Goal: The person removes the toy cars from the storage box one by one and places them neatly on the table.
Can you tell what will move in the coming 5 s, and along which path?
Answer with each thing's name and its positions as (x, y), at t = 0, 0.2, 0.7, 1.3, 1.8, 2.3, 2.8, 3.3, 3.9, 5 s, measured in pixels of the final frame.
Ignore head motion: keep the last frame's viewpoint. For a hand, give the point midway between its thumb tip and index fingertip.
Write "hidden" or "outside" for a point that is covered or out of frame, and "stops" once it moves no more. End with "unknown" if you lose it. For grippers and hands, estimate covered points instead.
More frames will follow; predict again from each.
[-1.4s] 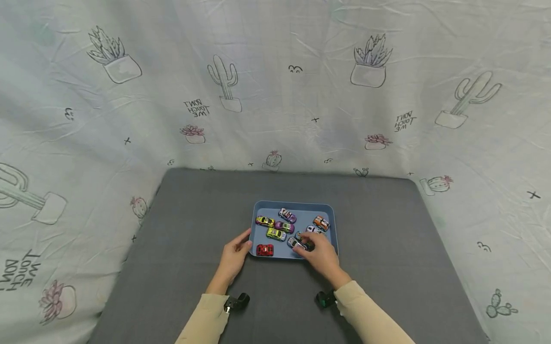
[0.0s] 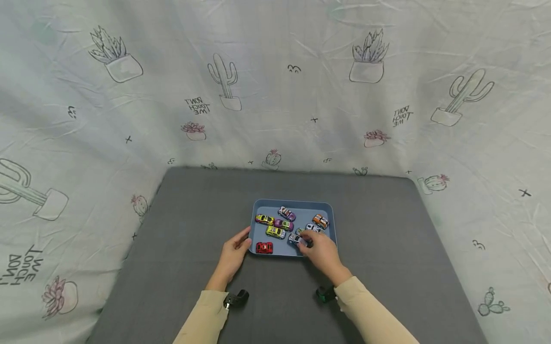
silver and black toy car: (298, 240) (301, 236) (323, 220) (345, 215) (353, 219) stops
right hand: (297, 242) (301, 238) (322, 222) (345, 218) (354, 221) (352, 222) (352, 221) (345, 218) (315, 222) (301, 234)

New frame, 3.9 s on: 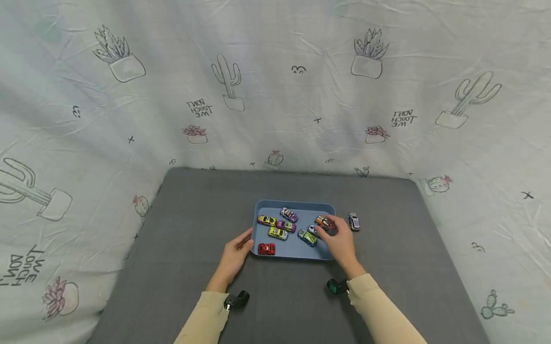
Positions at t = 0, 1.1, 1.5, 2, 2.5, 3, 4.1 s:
lime green toy car: (307, 237) (307, 236) (308, 236) (314, 228) (322, 222) (343, 215) (370, 212)
right hand: (318, 223) (304, 236) (305, 237) (310, 230) (318, 223) (338, 217) (368, 212)

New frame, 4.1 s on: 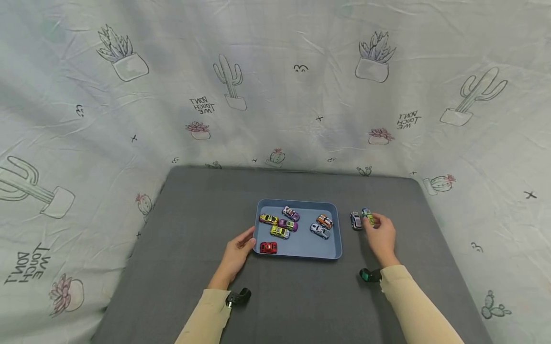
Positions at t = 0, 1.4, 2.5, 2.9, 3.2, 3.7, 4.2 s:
right hand: (368, 218) (368, 219) (368, 217) (359, 216) (342, 218) (324, 223) (315, 226)

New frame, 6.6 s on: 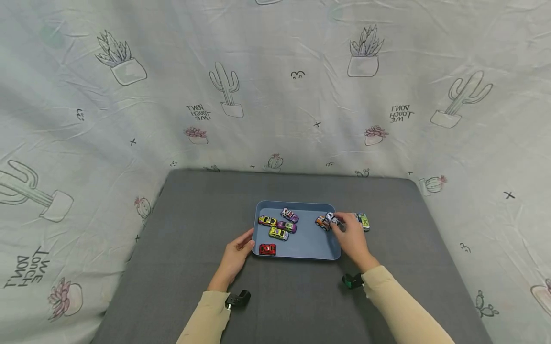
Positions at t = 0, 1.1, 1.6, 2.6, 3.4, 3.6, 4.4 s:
light blue and white toy car: (335, 221) (370, 215) (375, 216) (372, 221) (369, 228) stops
right hand: (331, 221) (368, 215) (376, 216) (374, 217) (362, 211) (354, 211) (330, 214)

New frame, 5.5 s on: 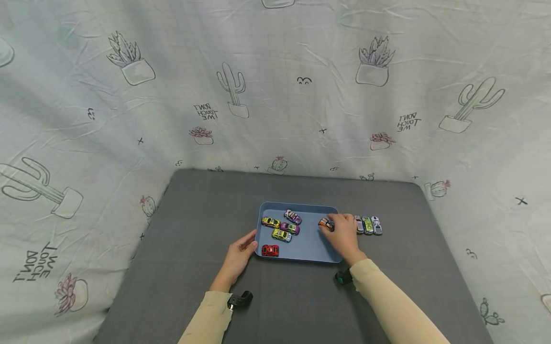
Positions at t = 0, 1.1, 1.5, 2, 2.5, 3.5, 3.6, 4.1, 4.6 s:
orange and white toy car: (326, 225) (324, 231) (331, 227) (354, 228) (367, 230) (386, 231) stops
right hand: (322, 222) (320, 230) (328, 227) (350, 227) (364, 229) (386, 228) (387, 228) (390, 233) (388, 233)

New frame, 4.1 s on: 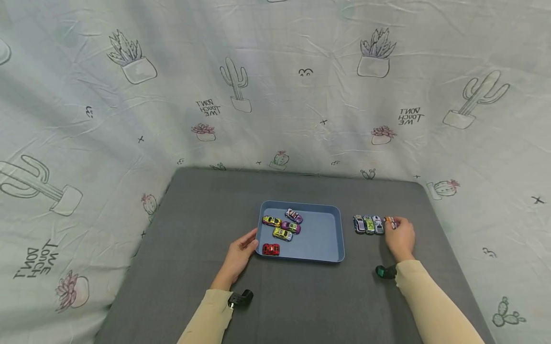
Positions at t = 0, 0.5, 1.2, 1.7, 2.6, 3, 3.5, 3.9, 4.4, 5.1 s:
purple toy car with green roof: (291, 227) (291, 227) (291, 227) (291, 227) (291, 227) (291, 228) (291, 231) (292, 231) (312, 228) (358, 229)
right hand: (392, 223) (390, 223) (371, 214) (323, 221) (294, 229) (294, 232) (292, 236) (294, 237) (315, 234) (361, 236)

